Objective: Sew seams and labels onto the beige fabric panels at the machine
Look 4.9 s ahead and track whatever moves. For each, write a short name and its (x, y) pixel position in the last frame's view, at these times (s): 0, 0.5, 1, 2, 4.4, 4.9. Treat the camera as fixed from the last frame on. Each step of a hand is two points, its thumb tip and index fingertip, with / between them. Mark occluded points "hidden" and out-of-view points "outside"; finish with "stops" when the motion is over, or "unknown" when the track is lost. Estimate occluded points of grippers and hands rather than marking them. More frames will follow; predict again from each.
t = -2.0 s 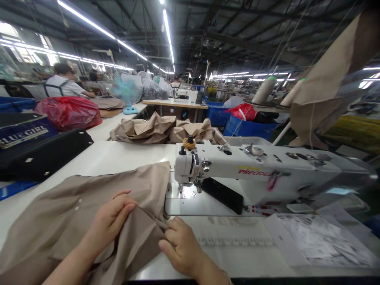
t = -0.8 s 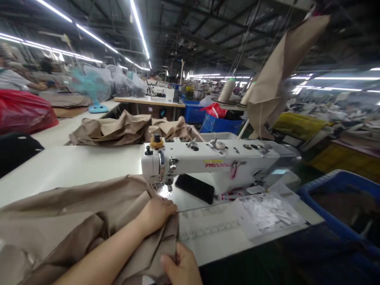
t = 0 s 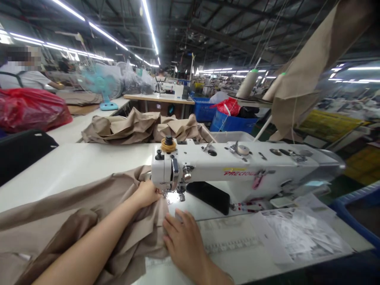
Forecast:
beige fabric panel: (86, 226) (90, 213) (91, 221) (97, 187) (114, 129) (114, 129)
left hand: (157, 193)/(161, 194) (161, 189)/(165, 185) (162, 233)/(172, 227) (158, 201)/(165, 202) (125, 182)/(124, 172) unknown
right hand: (164, 236)/(161, 222) (166, 230)/(162, 220) (171, 238)/(164, 236) (174, 215)/(165, 201) unknown

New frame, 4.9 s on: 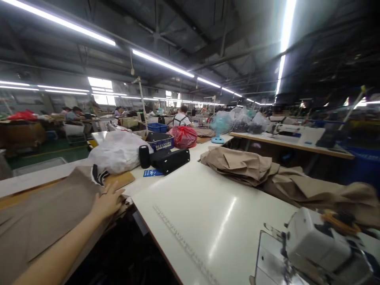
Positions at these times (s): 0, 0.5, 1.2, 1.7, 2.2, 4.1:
beige fabric panel with black and white trim: (45, 218) (140, 220) (201, 243) (216, 270) (196, 243) (195, 237)
left hand: (118, 199)/(122, 191) (196, 200)/(197, 202) (206, 232)/(202, 229) unknown

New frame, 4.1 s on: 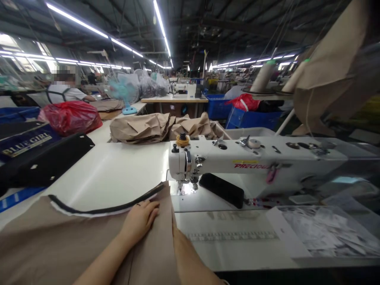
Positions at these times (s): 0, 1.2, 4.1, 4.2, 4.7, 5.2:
beige fabric panel with black and white trim: (95, 241) (103, 241) (122, 205) (120, 209) (114, 229) (111, 236)
left hand: (156, 210)/(159, 208) (154, 190)/(149, 193) unknown
right hand: (160, 246)/(155, 226) (169, 228)/(172, 231) (184, 198)/(180, 197) (185, 203)/(180, 198) (186, 280)/outside (184, 281)/outside

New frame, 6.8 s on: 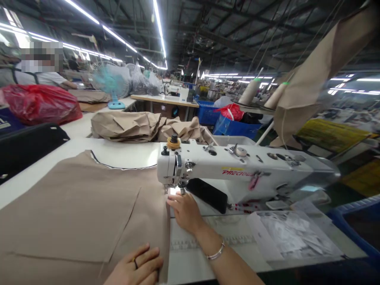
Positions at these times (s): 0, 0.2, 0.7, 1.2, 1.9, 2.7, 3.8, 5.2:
beige fabric panel with black and white trim: (92, 218) (96, 213) (97, 197) (101, 182) (103, 175) (79, 235) (81, 232) (91, 222)
left hand: (154, 271)/(157, 277) (156, 261)/(159, 263) (158, 225)/(162, 229) (162, 203)/(167, 204) (163, 190)/(164, 194) (132, 225)/(127, 229) (160, 210)/(156, 213) (166, 212)/(170, 199)
right hand: (175, 207)/(166, 204) (176, 208)/(165, 204) (176, 207)/(166, 204) (177, 208)/(166, 199) (177, 206)/(168, 196) (136, 279)/(133, 252) (161, 228)/(162, 238) (171, 205)/(168, 199)

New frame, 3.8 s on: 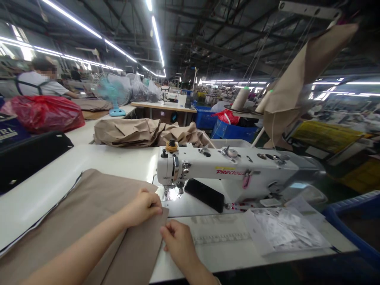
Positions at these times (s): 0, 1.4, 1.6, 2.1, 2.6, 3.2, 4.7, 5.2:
beige fabric panel with black and white trim: (89, 230) (97, 221) (99, 219) (100, 217) (102, 215) (102, 226) (102, 232) (102, 204)
left hand: (161, 210)/(158, 213) (166, 212)/(170, 200) (165, 214)/(169, 203) (166, 220)/(170, 206) (162, 235)/(168, 212) (157, 279)/(160, 263) outside/(171, 284) (156, 226)/(170, 220)
right hand: (162, 226)/(163, 235) (171, 205)/(168, 200) (172, 204)/(168, 200) (174, 204)/(167, 199) (175, 206)/(168, 199) (183, 269)/(171, 262) (179, 282)/(168, 277) (175, 209)/(167, 205)

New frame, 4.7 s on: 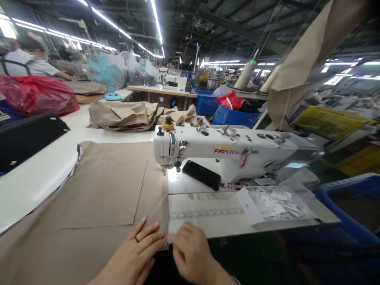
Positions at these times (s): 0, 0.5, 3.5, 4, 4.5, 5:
beige fabric panel with black and white trim: (101, 206) (99, 182) (84, 211) (96, 217) (94, 215) (96, 200)
left hand: (149, 255)/(167, 246) (154, 202)/(167, 197) (153, 185)/(151, 185) (155, 186)/(152, 192) (156, 182)/(155, 187) (159, 192)/(165, 184)
right hand: (174, 245)/(164, 242) (172, 187)/(164, 184) (140, 248)/(135, 239) (161, 211)/(163, 214) (162, 205)/(164, 202) (163, 196)/(160, 189)

